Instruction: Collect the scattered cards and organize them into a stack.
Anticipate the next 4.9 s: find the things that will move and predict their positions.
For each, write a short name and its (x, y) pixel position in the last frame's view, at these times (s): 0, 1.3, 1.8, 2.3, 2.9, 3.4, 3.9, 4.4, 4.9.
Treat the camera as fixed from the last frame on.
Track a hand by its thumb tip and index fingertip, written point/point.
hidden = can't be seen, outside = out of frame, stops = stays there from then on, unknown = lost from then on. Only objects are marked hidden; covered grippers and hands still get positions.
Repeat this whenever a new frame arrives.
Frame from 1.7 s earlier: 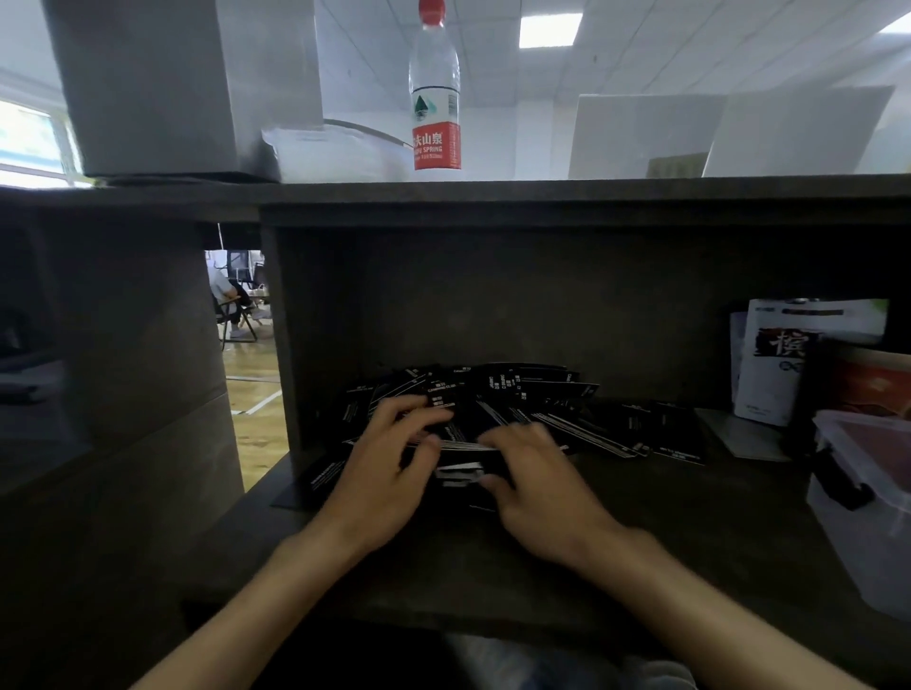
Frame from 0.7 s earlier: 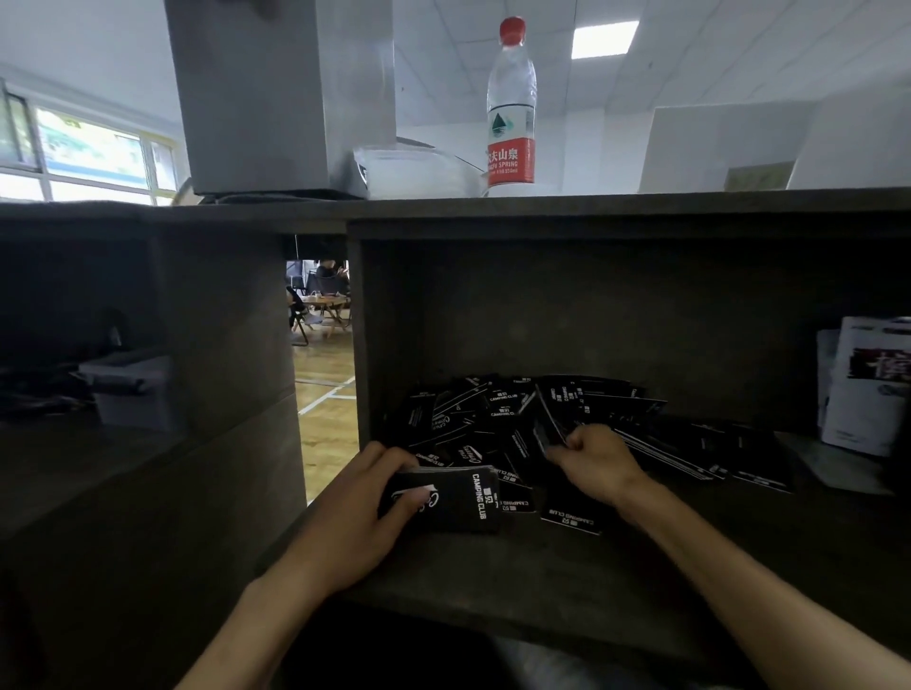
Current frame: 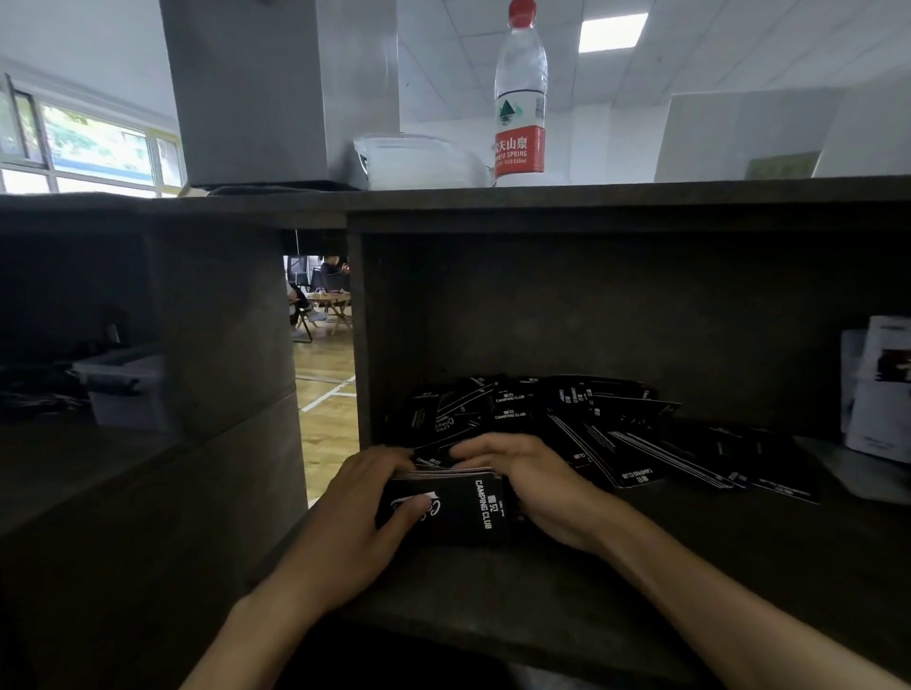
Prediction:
stack of black cards: (447, 505) (432, 496) (436, 496) (426, 490) (428, 497) (428, 495) (431, 483) (422, 487) (419, 483)
black card: hidden hidden (439, 459) (515, 426) (468, 448) (532, 455) (443, 492) hidden hidden
black card: hidden hidden hidden hidden hidden hidden hidden (551, 501) (495, 471)
left hand: (430, 499)/(423, 473) (418, 500)/(411, 470) (420, 501)/(408, 434) (412, 497)/(406, 460) (411, 502)/(406, 477) (412, 498)/(404, 473) (404, 479)/(409, 472) (367, 493)/(395, 459) (370, 491)/(395, 449)
right hand: (481, 468)/(451, 462) (460, 453)/(443, 472) (460, 460)/(441, 453) (564, 425)/(548, 414) (518, 462)/(505, 427) (560, 436)/(563, 446) (430, 551)/(409, 509) (549, 501)/(569, 490) (498, 500)/(513, 496)

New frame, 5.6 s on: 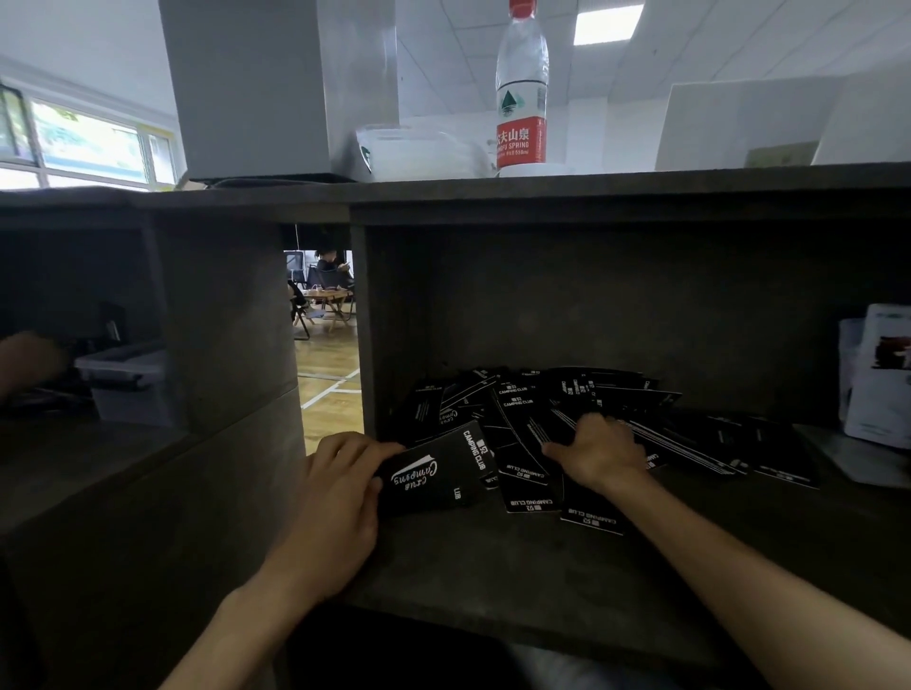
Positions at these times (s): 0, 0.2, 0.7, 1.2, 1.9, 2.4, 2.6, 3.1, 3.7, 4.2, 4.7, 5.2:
stack of black cards: (430, 464) (433, 467) (442, 465) (431, 476) (421, 482) (419, 469) (409, 472) (435, 477) (430, 466) stops
black card: (547, 440) (554, 438) (471, 463) (429, 483) hidden hidden hidden hidden hidden hidden hidden hidden
black card: hidden hidden hidden (548, 431) (557, 433) (465, 455) (440, 484) (435, 484) hidden hidden hidden hidden
black card: hidden hidden hidden hidden hidden hidden hidden (545, 437) (449, 462) (430, 480) hidden hidden
black card: hidden hidden hidden hidden hidden hidden hidden hidden hidden (534, 419) (504, 453) (440, 473)
left hand: (378, 481)/(407, 450) (377, 481)/(409, 434) (413, 493)/(422, 432) (367, 492)/(411, 446) (399, 485)/(414, 449) (414, 483)/(417, 447) (408, 485)/(409, 454) (399, 489)/(421, 464) (403, 477)/(422, 453) (376, 498)/(411, 441) (390, 492)/(411, 446) (392, 493)/(416, 447)
right hand: (542, 445)/(572, 451) (551, 450)/(574, 452) (449, 444)/(437, 490) (543, 444)/(569, 443) (576, 434)/(585, 448) (437, 466)/(414, 474) (503, 436)/(484, 435) (538, 454)/(556, 452) (418, 463)/(425, 495) (535, 439)/(562, 431) (502, 482)/(513, 480) (500, 474)/(481, 478)

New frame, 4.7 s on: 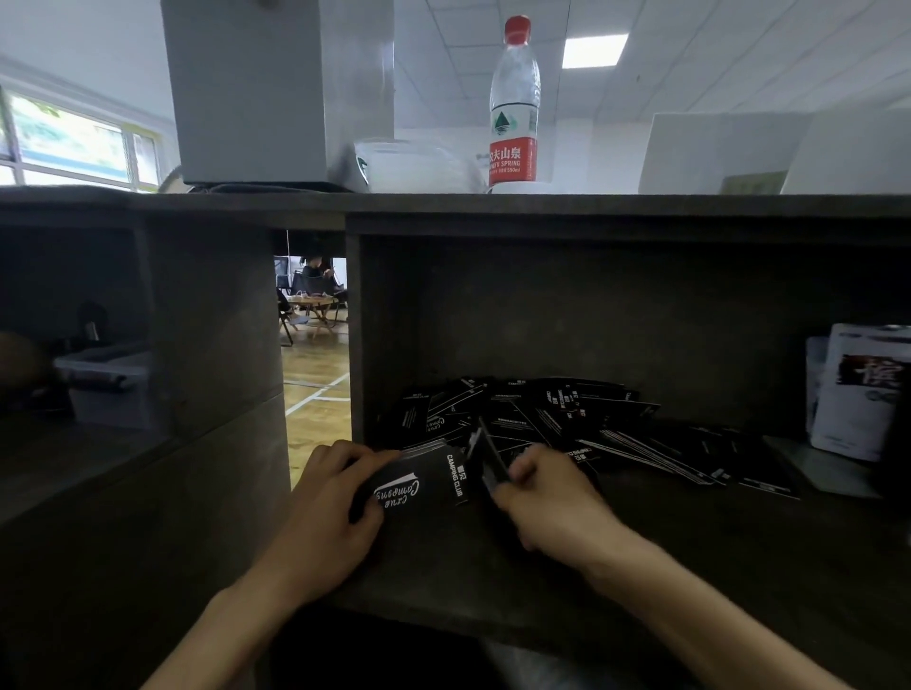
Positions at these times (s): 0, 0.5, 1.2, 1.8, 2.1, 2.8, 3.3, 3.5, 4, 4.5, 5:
black card: (491, 458) (428, 477) hidden hidden hidden hidden hidden hidden hidden hidden hidden
black card: (576, 501) (576, 501) (576, 501) (570, 499) (605, 567) hidden hidden hidden hidden hidden hidden
black card: hidden hidden (513, 502) (513, 502) (513, 502) (512, 501) (508, 494) (427, 497) (424, 492) (434, 531) (411, 490)
left hand: (379, 496)/(400, 451) (379, 497)/(405, 451) (379, 494)/(405, 460) (378, 496)/(403, 460) (379, 498)/(403, 461) (380, 493)/(403, 460) (380, 477)/(406, 462) (402, 493)/(406, 464) (395, 492)/(401, 463) (416, 508)/(407, 464) (384, 502)/(399, 460)
right hand: (489, 486)/(500, 484) (487, 479)/(468, 482) (598, 577)/(577, 563) (508, 507)/(521, 465) outside/(568, 570) (489, 534)/(501, 490) (561, 479)/(561, 489) (482, 483)/(492, 507) (489, 482)/(490, 490) (484, 497)/(488, 467) (501, 487)/(507, 460)

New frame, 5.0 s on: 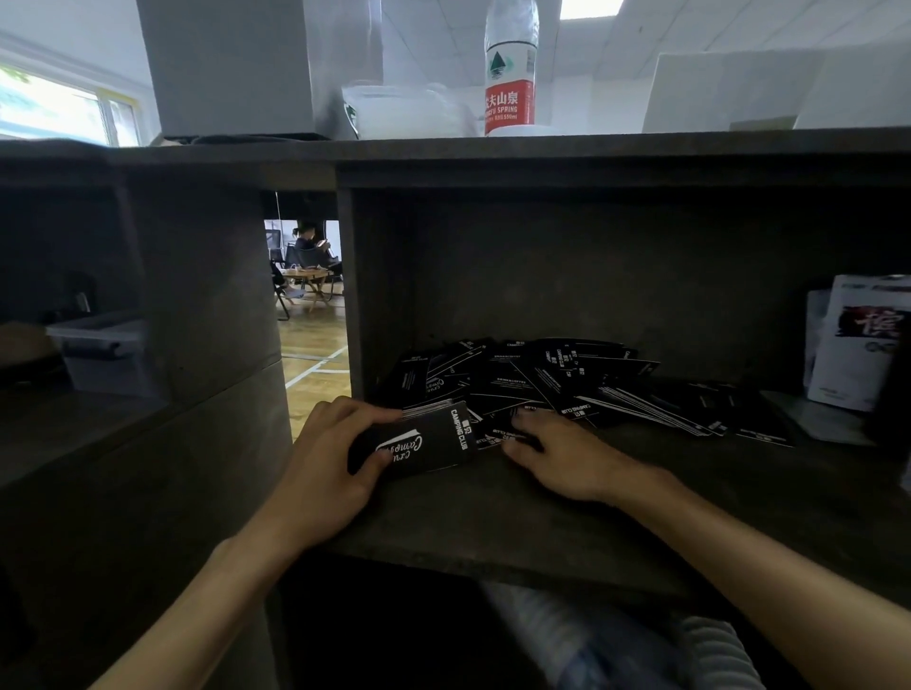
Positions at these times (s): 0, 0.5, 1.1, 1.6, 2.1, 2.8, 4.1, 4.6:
stack of black cards: (413, 437) (415, 440) (412, 438) (407, 443) (409, 441) (412, 433) (433, 432) (430, 449)
black card: (515, 427) (573, 522) (418, 445) hidden hidden hidden hidden hidden
black card: hidden hidden hidden (530, 468) (576, 524) (419, 447) hidden hidden
left hand: (386, 457)/(399, 416) (384, 460)/(400, 419) (397, 449)/(401, 418) (385, 445)/(402, 418) (387, 446)/(403, 416) (386, 446)/(400, 419) (424, 443)/(423, 401) (395, 448)/(406, 407)
right hand: (501, 441)/(507, 417) (593, 620)/(579, 559) (467, 411)/(467, 441) (545, 513)/(545, 488) (617, 583)/(589, 490) (434, 442)/(445, 376) (437, 451)/(441, 398) (551, 413)/(565, 397)

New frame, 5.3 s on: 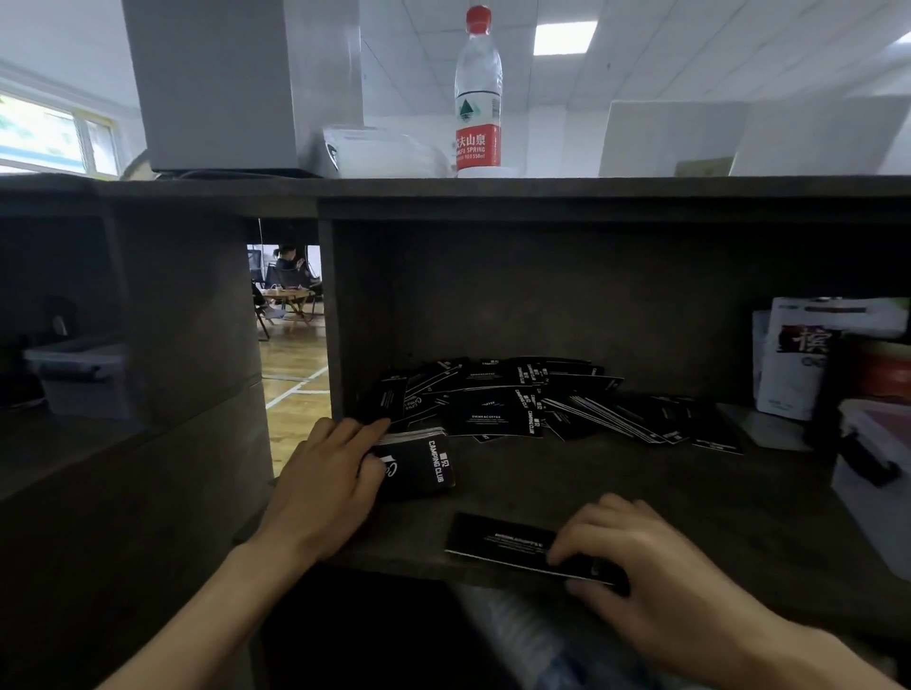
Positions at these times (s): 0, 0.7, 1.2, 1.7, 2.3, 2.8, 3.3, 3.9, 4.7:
black card: (524, 548) (410, 467) hidden hidden hidden hidden hidden hidden hidden
black card: (491, 413) (484, 415) (521, 534) (421, 464) hidden hidden hidden hidden hidden
black card: hidden hidden hidden hidden (518, 519) (417, 468) hidden hidden hidden
black card: hidden hidden hidden hidden (493, 420) (496, 448) (498, 474) (421, 466) hidden
black card: hidden hidden hidden hidden hidden hidden (491, 413) (499, 469) (514, 565)
left hand: (376, 449)/(387, 413) (388, 464)/(385, 424) (366, 465)/(387, 426) (400, 457)/(396, 432) (367, 461)/(385, 425) (400, 462)/(393, 430) (373, 465)/(388, 421) (397, 454)/(398, 426) (368, 457)/(392, 421)
right hand: (558, 585)/(534, 558) (503, 422)/(505, 416) (548, 594)/(537, 543) (431, 465)/(442, 454) (533, 598)/(516, 517) (435, 461)/(447, 422) (520, 514)/(515, 470) (448, 459)/(452, 428) (556, 587)/(546, 560)

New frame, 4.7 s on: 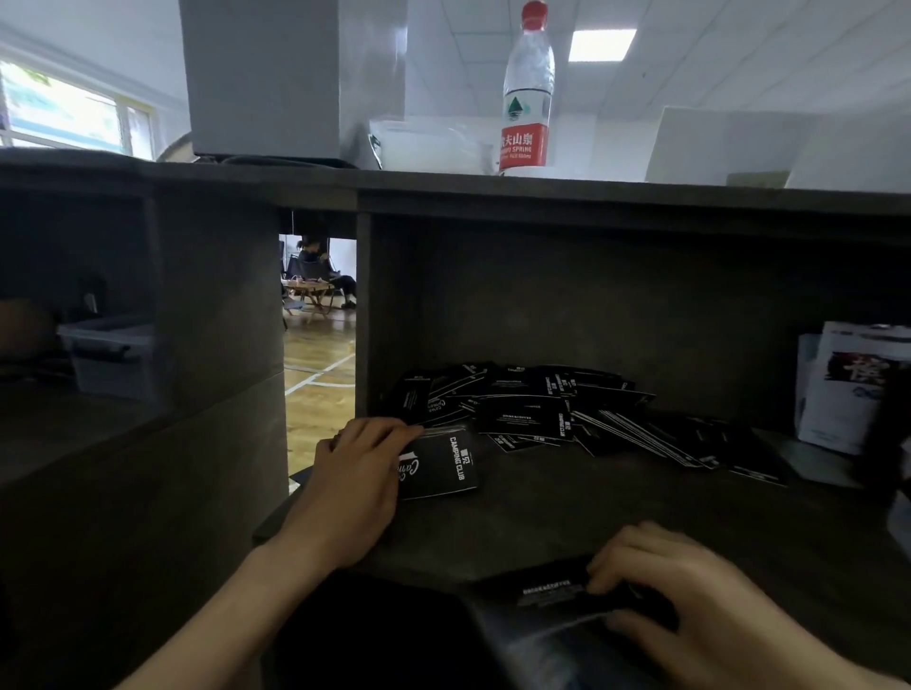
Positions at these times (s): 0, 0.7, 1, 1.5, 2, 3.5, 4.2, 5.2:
black card: (548, 589) (427, 467) hidden hidden hidden hidden hidden hidden
black card: (522, 417) (524, 421) (552, 534) (452, 474) hidden hidden hidden hidden
black card: hidden hidden (532, 415) (532, 415) (530, 428) (527, 519) (439, 470) hidden
black card: hidden hidden hidden hidden hidden (536, 576) (536, 576) (459, 473)
left hand: (394, 460)/(420, 423) (384, 466)/(417, 429) (403, 456)/(418, 429) (414, 449)/(425, 429) (394, 467)/(415, 430) (412, 449)/(419, 427) (391, 466)/(416, 428) (408, 459)/(423, 432)
right hand: (594, 618)/(584, 587) (518, 445)/(531, 424) (560, 616)/(553, 515) (478, 482)/(491, 450) (520, 457)/(529, 432) (539, 524)/(524, 523) (470, 498)/(478, 438) (471, 469)/(488, 438)

